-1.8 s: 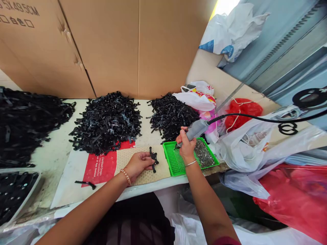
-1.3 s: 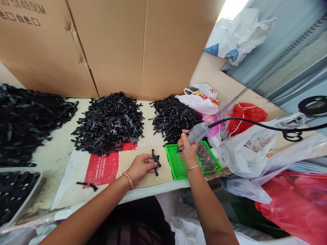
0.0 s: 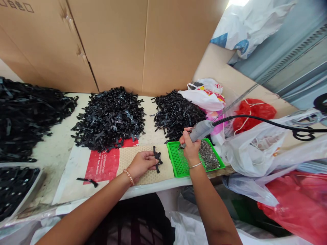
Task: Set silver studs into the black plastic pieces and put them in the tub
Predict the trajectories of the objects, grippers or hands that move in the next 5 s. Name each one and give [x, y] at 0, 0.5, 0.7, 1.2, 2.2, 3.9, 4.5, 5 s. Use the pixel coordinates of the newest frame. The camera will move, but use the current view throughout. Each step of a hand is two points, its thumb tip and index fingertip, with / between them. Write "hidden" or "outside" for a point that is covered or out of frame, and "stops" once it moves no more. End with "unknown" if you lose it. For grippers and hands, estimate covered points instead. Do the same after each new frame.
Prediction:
grey electric screwdriver: [198, 132] [213, 136] [186, 145] [177, 145] [172, 147] [195, 213] [100, 121] [100, 121]
black plastic cross assembly: [157, 159] [157, 158] [157, 159] [157, 159] [156, 159] outside hidden hidden
black plastic arm piece: [87, 180] [87, 180] [87, 180] [87, 180] [87, 180] [87, 180] [87, 180] [89, 174]
left hand: [161, 162]/[160, 156] [162, 161]/[160, 157] [162, 162]/[160, 156] [161, 162]/[160, 156] [162, 162]/[159, 157] outside [85, 185]/[96, 174] [78, 178]/[85, 171]
right hand: [184, 131]/[186, 130] [196, 129]/[194, 128] [177, 135]/[177, 133] [170, 137]/[172, 135] [166, 139]/[168, 137] [174, 183]/[204, 188] [161, 126]/[157, 126] [153, 118]/[154, 117]

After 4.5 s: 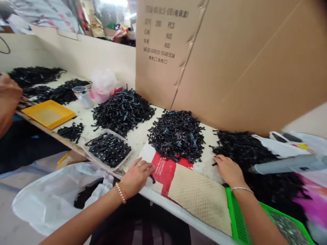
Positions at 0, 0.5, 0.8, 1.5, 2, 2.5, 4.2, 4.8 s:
black plastic arm piece: [152, 177] [163, 171] [173, 176] [160, 182] [174, 191] [176, 191] [166, 186] [174, 194]
black plastic arm piece: hidden [226, 154] [182, 188] [175, 191] [182, 198] [181, 197] [172, 179] [176, 184]
left hand: [147, 175]/[155, 172] [156, 169]/[160, 167] [170, 186]/[181, 180] [163, 179]/[160, 179] [178, 195]/[174, 196] [180, 194]/[175, 193] [166, 176]/[167, 180] [173, 187]/[172, 186]
right hand: [221, 163]/[213, 160] [220, 152]/[219, 151] [179, 191]/[174, 191] [179, 197]/[171, 183] [179, 198]/[177, 195] [182, 200]/[177, 194] [182, 184]/[174, 181] [184, 193]/[178, 186]

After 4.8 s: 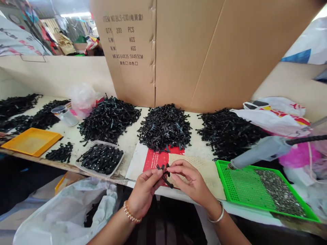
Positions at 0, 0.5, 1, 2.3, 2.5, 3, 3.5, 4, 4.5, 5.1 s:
black plastic arm piece: [165, 178] [163, 178] [165, 179] [165, 192] [165, 191] [165, 185] [166, 186] [161, 183] [167, 183] [210, 175]
black plastic arm piece: [167, 169] [167, 170] [164, 169] [168, 170] [167, 170] [167, 168] [165, 168] [165, 169] [169, 176] [209, 167]
left hand: [162, 172]/[163, 172] [161, 172]/[162, 174] [164, 172]/[166, 178] [167, 180]/[167, 188] [167, 179]/[168, 186] [168, 176]/[168, 184] [168, 177]/[167, 185] [163, 173]/[158, 169] [168, 179]/[166, 177] [215, 169]/[210, 169]
right hand: [174, 175]/[168, 170] [171, 169]/[171, 164] [167, 170]/[170, 168] [170, 172]/[168, 167] [170, 172]/[169, 167] [167, 171]/[169, 166] [167, 169]/[168, 166] [167, 170]/[170, 168] [171, 183]/[172, 181] [236, 154]/[262, 145]

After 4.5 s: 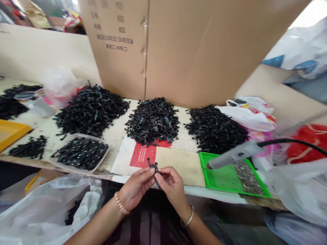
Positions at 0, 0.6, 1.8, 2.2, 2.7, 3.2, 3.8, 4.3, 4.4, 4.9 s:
grey electric screwdriver: [234, 156] [234, 156] [237, 144] [235, 144] [259, 145] [243, 143] [239, 145] stops
black plastic arm piece: [154, 175] [194, 166] [197, 168] stops
black plastic arm piece: [156, 169] [193, 159] [197, 161] stops
left hand: [155, 171]/[153, 169] [198, 160]/[194, 160] [206, 164]/[197, 163] stops
right hand: [157, 175]/[158, 173] [217, 146]/[238, 138] [218, 145]/[216, 142] [217, 145]/[215, 142] [231, 143]/[230, 137] [219, 142]/[218, 139] [216, 143]/[215, 140] stops

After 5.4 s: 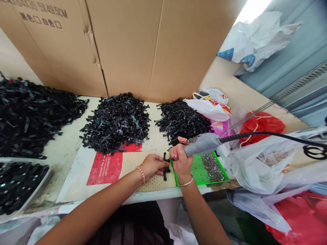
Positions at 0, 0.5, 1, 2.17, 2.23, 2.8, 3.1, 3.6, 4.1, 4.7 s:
grey electric screwdriver: [197, 146] [198, 147] [195, 146] [206, 140] [207, 142] [204, 145] [204, 145] [203, 145] [204, 146] [205, 155]
right hand: [179, 145]/[179, 141] [179, 145]/[180, 140] [176, 145]/[177, 141] [192, 140]/[194, 136] [193, 140]/[193, 139] [191, 143]/[190, 141] [190, 143]/[191, 142] [190, 144]/[190, 142] [192, 143]/[192, 141] [187, 152]/[185, 149]

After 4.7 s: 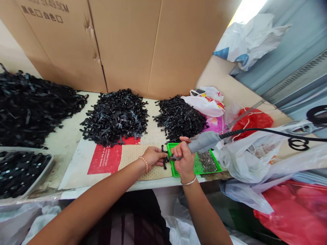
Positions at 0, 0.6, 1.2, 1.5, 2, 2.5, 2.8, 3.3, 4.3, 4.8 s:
grey electric screwdriver: [199, 144] [198, 146] [191, 148] [188, 146] [200, 134] [201, 136] [199, 137] [199, 138] [199, 140] [195, 140]
left hand: [170, 155]/[164, 155] [170, 155]/[164, 155] [170, 155]/[164, 155] [171, 155]/[165, 156] [168, 161]/[167, 157] stops
right hand: [182, 142]/[181, 140] [182, 143]/[181, 141] [174, 149]/[174, 148] [175, 148]/[173, 143] [187, 133]/[187, 131] [187, 136]/[187, 134] [186, 137]/[186, 135] [185, 137]/[186, 136] [184, 137]/[183, 135] [179, 138]/[179, 136]

